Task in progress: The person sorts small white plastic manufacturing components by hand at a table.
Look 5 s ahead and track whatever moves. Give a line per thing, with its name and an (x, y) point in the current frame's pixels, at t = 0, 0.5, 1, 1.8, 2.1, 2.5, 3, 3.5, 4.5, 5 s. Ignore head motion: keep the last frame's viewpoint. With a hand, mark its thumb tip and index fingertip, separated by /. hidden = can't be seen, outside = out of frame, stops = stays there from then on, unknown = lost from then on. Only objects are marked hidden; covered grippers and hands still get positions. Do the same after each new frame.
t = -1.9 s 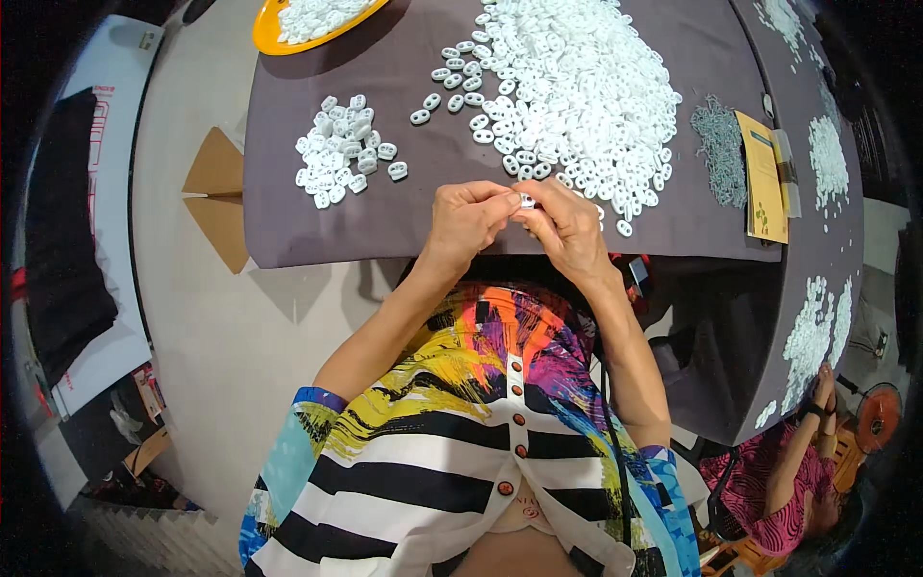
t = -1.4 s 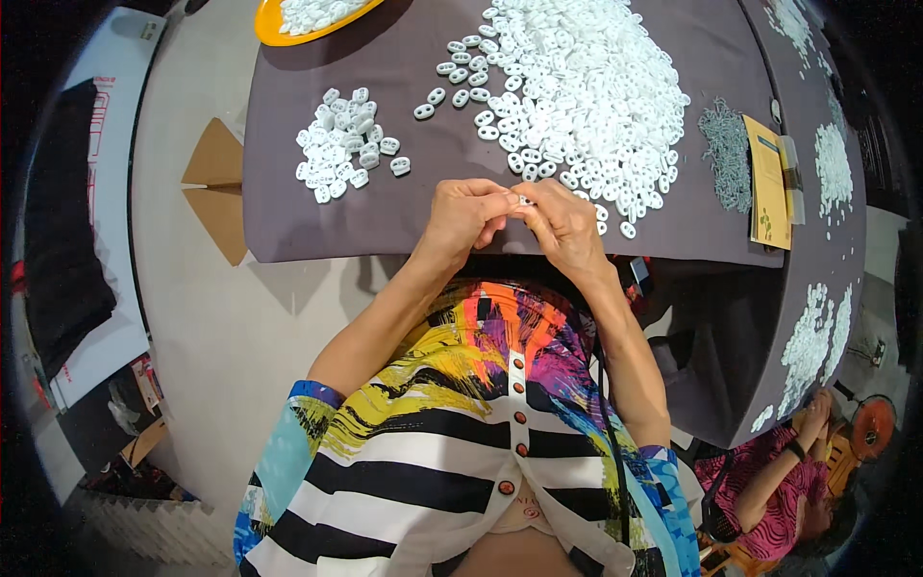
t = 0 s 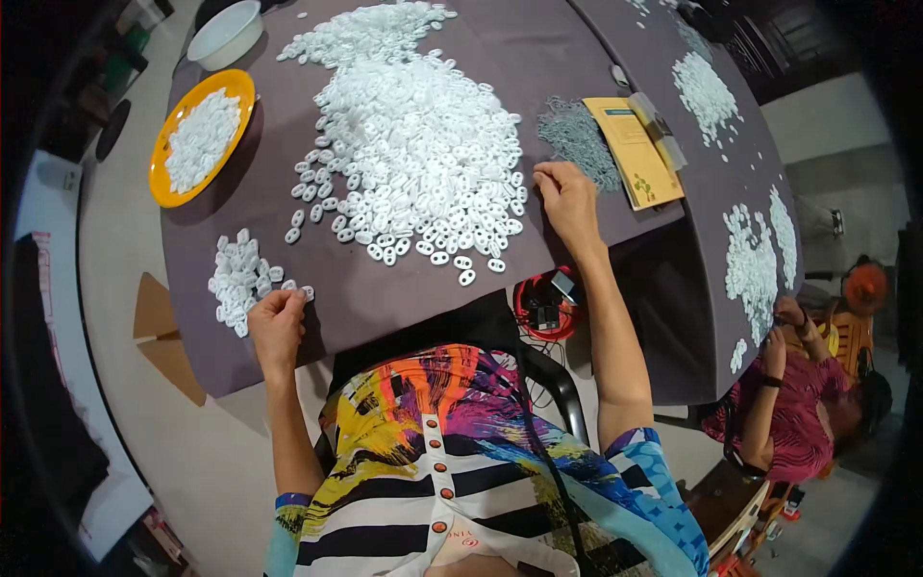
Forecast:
small white plastic insert: hidden hidden hidden hidden hidden hidden hidden hidden (394, 232) (416, 253)
left hand: (302, 290)/(304, 299) (409, 515)/(440, 508) outside (372, 244)/(373, 236) (382, 244)/(388, 234) (364, 246)/(366, 237) (378, 237)/(378, 228) (375, 221)/(374, 218) (390, 234)/(386, 235) (410, 258)/(410, 255)
right hand: (543, 178)/(542, 171) (547, 171)/(550, 169) (564, 172)/(566, 173) (560, 176)/(557, 168) (559, 179)/(554, 171) (557, 179)/(552, 170) (556, 179)/(552, 172) (555, 178)/(550, 171) (561, 178)/(557, 171) (428, 252)/(423, 246)

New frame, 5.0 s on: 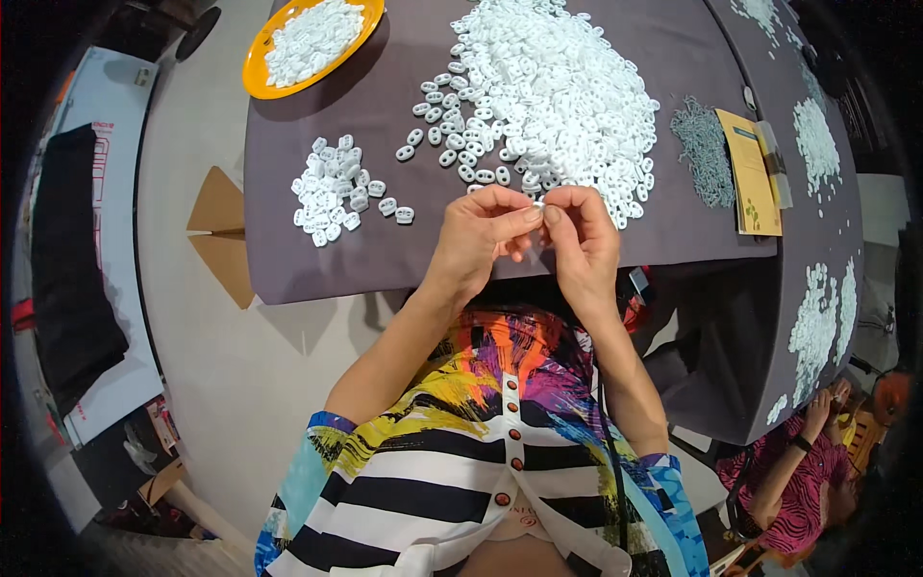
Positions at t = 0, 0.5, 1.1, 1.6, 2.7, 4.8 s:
small white plastic insert: (538, 206) (528, 215) (526, 220) (519, 227) (503, 237) (495, 218)
left hand: (531, 210)/(530, 207) (525, 216)/(531, 197) (518, 229)/(527, 219) (512, 225)/(521, 214) (495, 237)/(500, 229) (489, 214)/(490, 206)
right hand: (552, 209)/(548, 201) (541, 212)/(534, 202) (541, 211)/(529, 208) (538, 218)/(530, 201) (515, 238)/(512, 217) (518, 207)/(511, 193)

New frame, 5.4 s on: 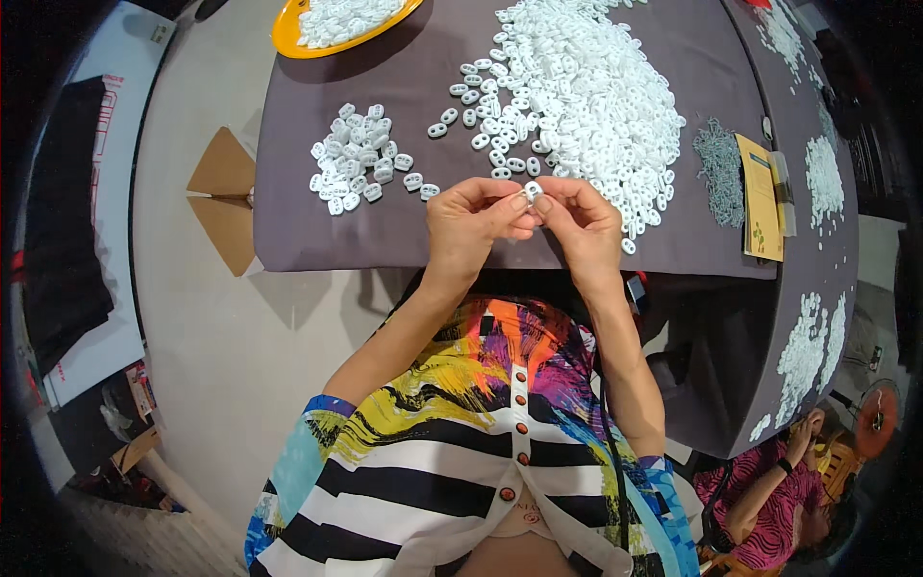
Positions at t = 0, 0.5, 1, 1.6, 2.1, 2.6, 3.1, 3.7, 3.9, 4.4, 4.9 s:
white plastic cord lock: (532, 190) (538, 193) (539, 201) (532, 213) (535, 205) (537, 208) (543, 211) (544, 212) (546, 217) (541, 215) (531, 206)
left hand: (521, 195)/(522, 188) (528, 196)/(529, 186) (528, 195)/(528, 188) (522, 199)/(529, 207) (523, 199)/(529, 208) (525, 197)/(532, 206) (532, 202)/(538, 211) (532, 204)/(540, 216) (533, 209)/(541, 218) (527, 209)/(535, 217) (516, 202)/(526, 208)
right hand: (542, 201)/(539, 183) (543, 205)/(539, 180) (538, 216)/(539, 181) (530, 226)/(530, 192) (532, 223)/(528, 188) (536, 219)/(532, 194) (542, 218)/(540, 195) (544, 219)/(539, 198) (545, 225)/(540, 202) (543, 220)/(534, 201) (538, 215)/(529, 188)

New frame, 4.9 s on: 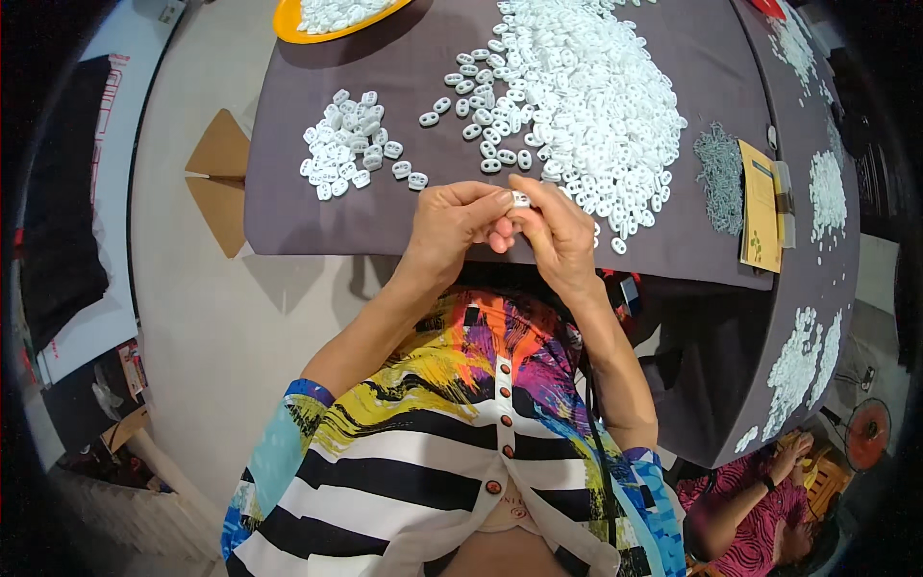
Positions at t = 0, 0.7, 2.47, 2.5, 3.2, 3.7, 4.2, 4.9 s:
white plastic cord lock: (521, 199) (460, 199) (417, 187) stops
small white plastic insert: hidden hidden hidden hidden (535, 151) (544, 187) (527, 195) (526, 198)
left hand: (505, 194)/(517, 201) (450, 193)/(449, 205) (523, 183)/(522, 179) (528, 175)/(526, 172) (532, 155)/(529, 152) (536, 189)/(541, 179) (519, 200)/(524, 191) (518, 201)/(525, 191)
right hand: (528, 209)/(520, 180) (587, 224)/(590, 206) (695, 185)/(701, 187) (695, 185)/(701, 188) (695, 195)/(699, 186) (696, 191)/(695, 182) (687, 197)/(691, 181) (691, 200)/(697, 189)

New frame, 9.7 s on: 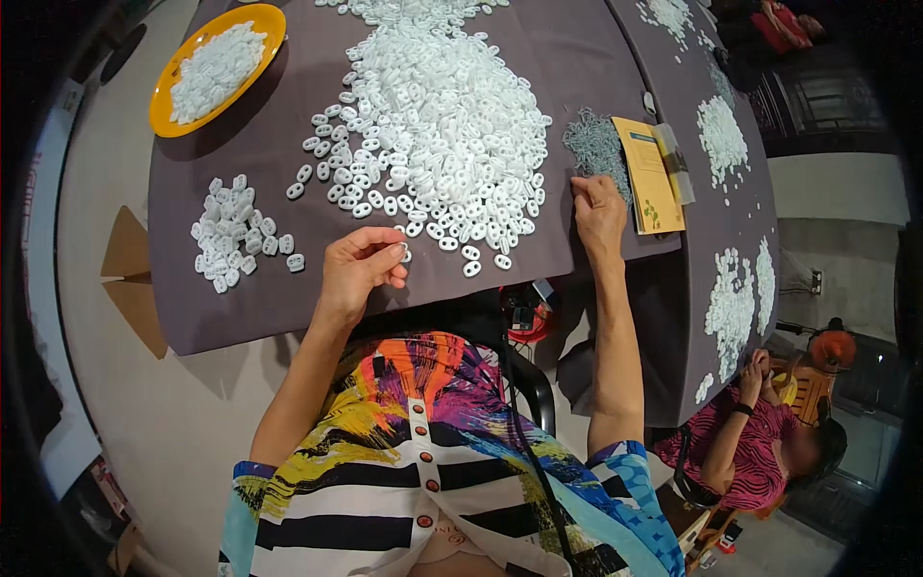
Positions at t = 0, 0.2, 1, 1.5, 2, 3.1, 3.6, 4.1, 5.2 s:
right hand: (581, 191)/(578, 181) (576, 199)/(578, 187) (600, 202)/(602, 198) (601, 199)/(600, 193) (590, 194)/(589, 183) (583, 185)/(585, 184) (574, 195)/(578, 195) (566, 208)/(566, 207) (579, 187)/(586, 185)

